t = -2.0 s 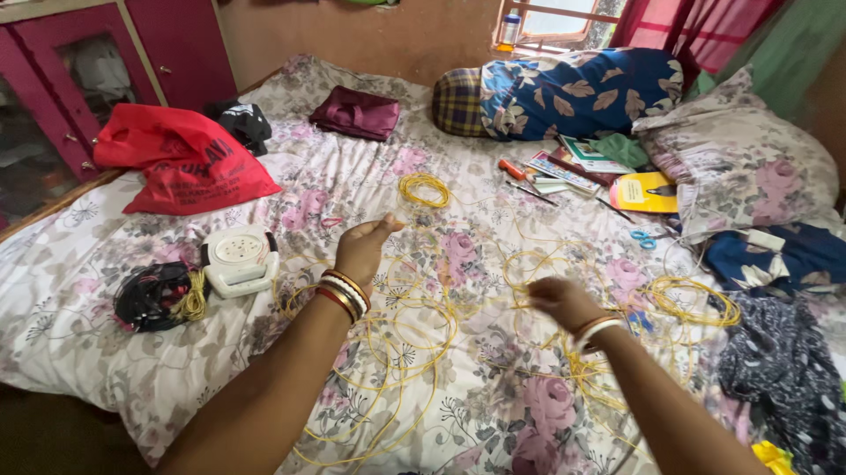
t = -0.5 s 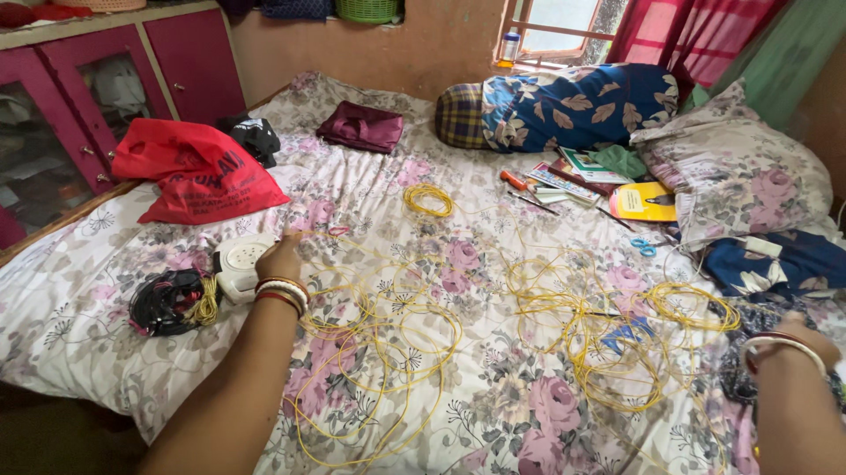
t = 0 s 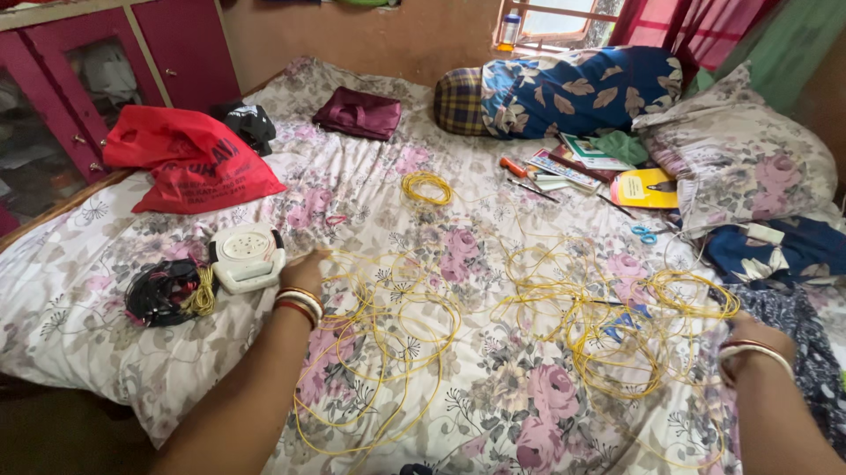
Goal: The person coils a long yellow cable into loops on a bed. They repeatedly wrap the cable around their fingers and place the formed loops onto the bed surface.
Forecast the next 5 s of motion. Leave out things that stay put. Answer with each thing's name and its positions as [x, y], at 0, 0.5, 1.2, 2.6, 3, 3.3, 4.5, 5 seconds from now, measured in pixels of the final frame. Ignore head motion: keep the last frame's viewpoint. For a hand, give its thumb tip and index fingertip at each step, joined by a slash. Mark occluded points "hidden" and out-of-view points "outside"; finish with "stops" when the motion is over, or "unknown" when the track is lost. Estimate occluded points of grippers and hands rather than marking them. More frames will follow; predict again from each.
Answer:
long yellow cable: [379, 330] [391, 341] [385, 343] [373, 329] [373, 323] [362, 322] [413, 257] [366, 192]
left hand: [323, 250]/[326, 253] [386, 298]/[367, 261] [283, 286]/[284, 280] [286, 289]/[300, 293] [356, 255]/[364, 265] [413, 263]/[412, 278] [386, 169]/[399, 181] [318, 117]/[336, 132]
right hand: [743, 311]/[745, 333] [596, 292]/[618, 275] [609, 370]/[612, 356] [524, 315]/[520, 318] [521, 295]/[515, 296] [470, 272]/[466, 255] [476, 247]/[479, 232] [587, 241]/[598, 221]

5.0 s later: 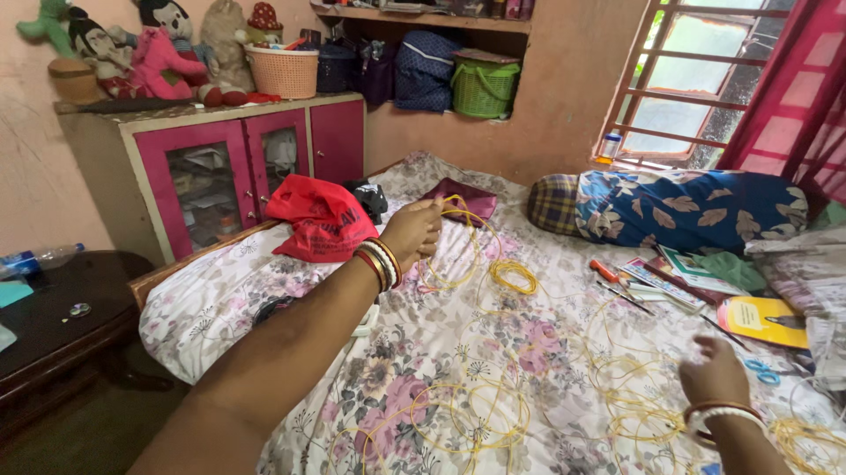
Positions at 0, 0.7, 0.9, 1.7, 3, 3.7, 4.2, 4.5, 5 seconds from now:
long yellow cable: [465, 264] [490, 294] [488, 295] [477, 316] [519, 324] [524, 356] [513, 376] [515, 375] [513, 384]
left hand: [439, 199]/[451, 213] [498, 232]/[507, 254] [494, 233]/[502, 258] [500, 260]/[503, 285] [469, 267]/[484, 274] [477, 296]/[480, 326] [492, 294]/[491, 318] [484, 296]/[483, 319] [521, 306]/[525, 342]
right hand: [685, 357]/[698, 338] [534, 267]/[532, 277] [534, 266]/[530, 278] [535, 266]/[527, 250] [581, 297]/[568, 303] [588, 319]/[575, 331] [569, 323]/[558, 339] [562, 330]/[552, 346] [555, 325]/[550, 335]

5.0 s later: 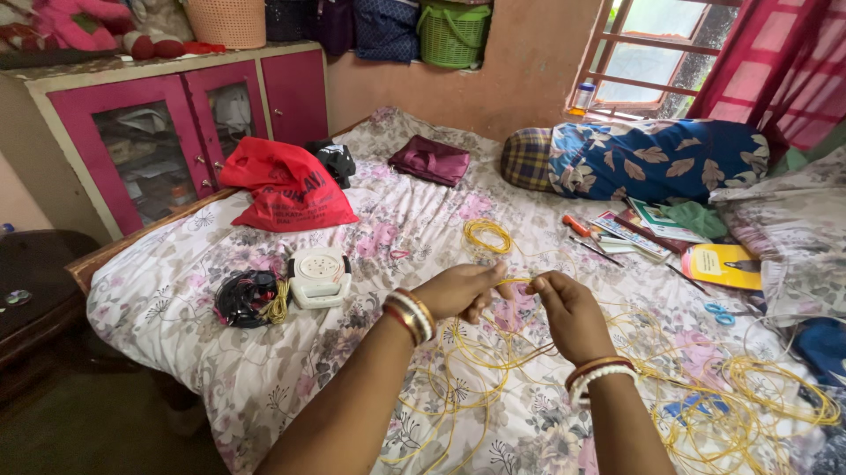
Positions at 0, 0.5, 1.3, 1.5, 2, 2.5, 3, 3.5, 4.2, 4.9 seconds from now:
long yellow cable: [496, 343] [508, 338] [515, 323] [519, 329] [520, 337] [509, 334] [509, 299] [487, 299] [489, 306] [494, 313]
left hand: [502, 265]/[507, 301] [517, 269]/[519, 291] [498, 240]/[504, 262] [496, 255]/[497, 276] [520, 266]/[517, 291] [492, 252]/[495, 271] [474, 223]/[477, 240] [451, 218]/[457, 237] [462, 232]/[464, 250] [484, 237]/[483, 264]
right hand: [537, 282]/[531, 292] [560, 280]/[545, 286] [552, 299]/[540, 291] [573, 288]/[560, 295] [561, 296]/[547, 295] [560, 304]/[545, 309] [561, 279]/[526, 299] [546, 240]/[535, 243] [553, 213]/[549, 222] [521, 242]/[513, 241]

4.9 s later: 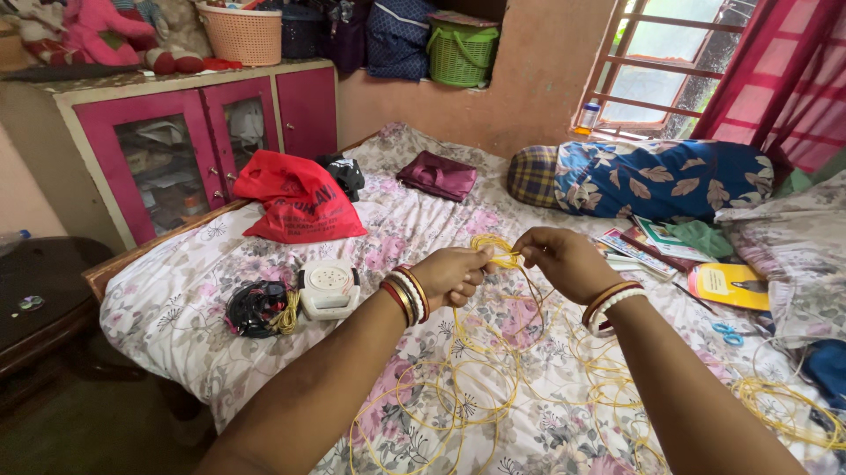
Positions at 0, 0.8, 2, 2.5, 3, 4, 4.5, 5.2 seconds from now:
long yellow cable: [500, 323] [496, 297] [499, 319] [499, 330] [504, 323] [503, 316] [515, 328] [505, 351]
left hand: [490, 248]/[490, 274] [449, 223]/[453, 244] [463, 250]/[466, 271] [467, 254]/[480, 271] [458, 248]/[475, 258] [468, 231]/[479, 250] [472, 259]/[486, 280] [512, 276]/[502, 298]
right hand: [527, 253]/[519, 253] [536, 288]/[540, 296] [563, 262]/[546, 277] [554, 269]/[542, 284] [560, 272]/[533, 297] [551, 259]/[548, 283] [550, 267]/[555, 290] [524, 276]/[526, 302]

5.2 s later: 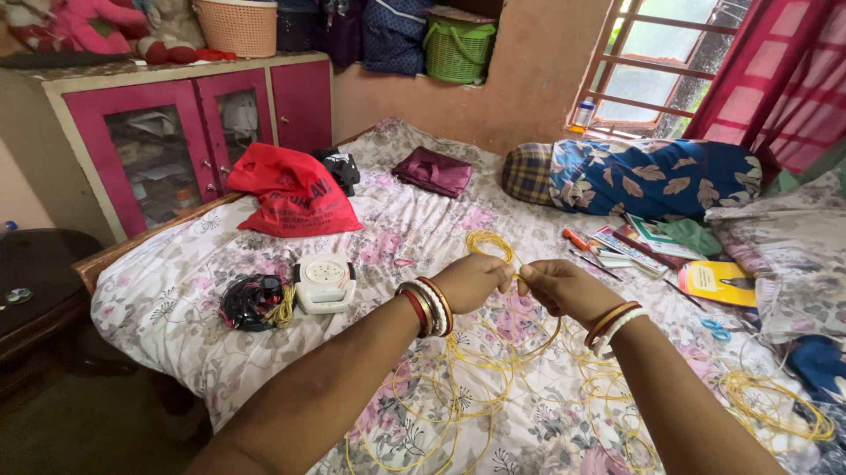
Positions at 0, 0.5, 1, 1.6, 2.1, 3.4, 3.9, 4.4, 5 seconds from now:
long yellow cable: [502, 346] [488, 329] [494, 335] [494, 346] [501, 323] [506, 348] [499, 334] [499, 333] [501, 357]
left hand: [510, 271]/[500, 293] [476, 243]/[476, 267] [473, 254]/[474, 286] [498, 267]/[494, 288] [478, 230]/[479, 256] [511, 285]/[500, 306] [487, 258]/[485, 280] [468, 261]/[468, 282] [514, 286]/[513, 304]
right hand: [523, 271]/[524, 297] [542, 266]/[533, 285] [539, 261]/[532, 280] [511, 272]/[509, 289] [537, 259]/[533, 276] [517, 291]/[521, 313] [550, 277]/[546, 296] [546, 266]/[539, 283] [522, 287]/[516, 304]

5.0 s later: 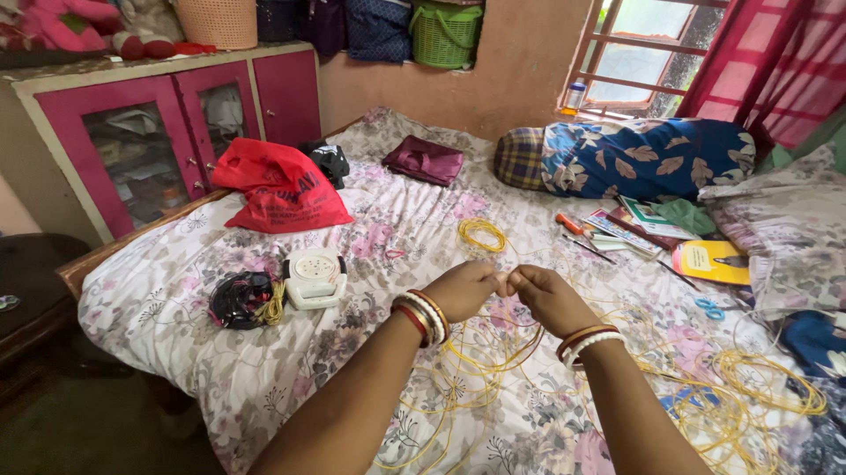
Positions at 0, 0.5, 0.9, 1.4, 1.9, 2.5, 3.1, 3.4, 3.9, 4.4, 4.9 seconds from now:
long yellow cable: [492, 350] [486, 347] [473, 334] [478, 334] [486, 357] [480, 331] [483, 337] [484, 341] [487, 347] [483, 355] [487, 325]
left hand: [503, 278]/[502, 297] [487, 265]/[486, 286] [457, 253]/[460, 274] [451, 258]/[460, 279] [500, 285]/[488, 300] [471, 256]/[465, 265] [463, 271]/[471, 268] [480, 275]/[487, 270] [483, 282]/[483, 293] [494, 292]/[490, 311] [476, 261]/[468, 283]
right hand: [511, 278]/[506, 296] [509, 274]/[495, 291] [508, 281]/[487, 290] [512, 278]/[503, 293] [499, 296]/[496, 314] [517, 305]/[508, 315] [521, 292]/[507, 305] [519, 293]/[505, 307] [522, 290]/[508, 306] [503, 301]/[491, 315] [544, 287]/[531, 298]

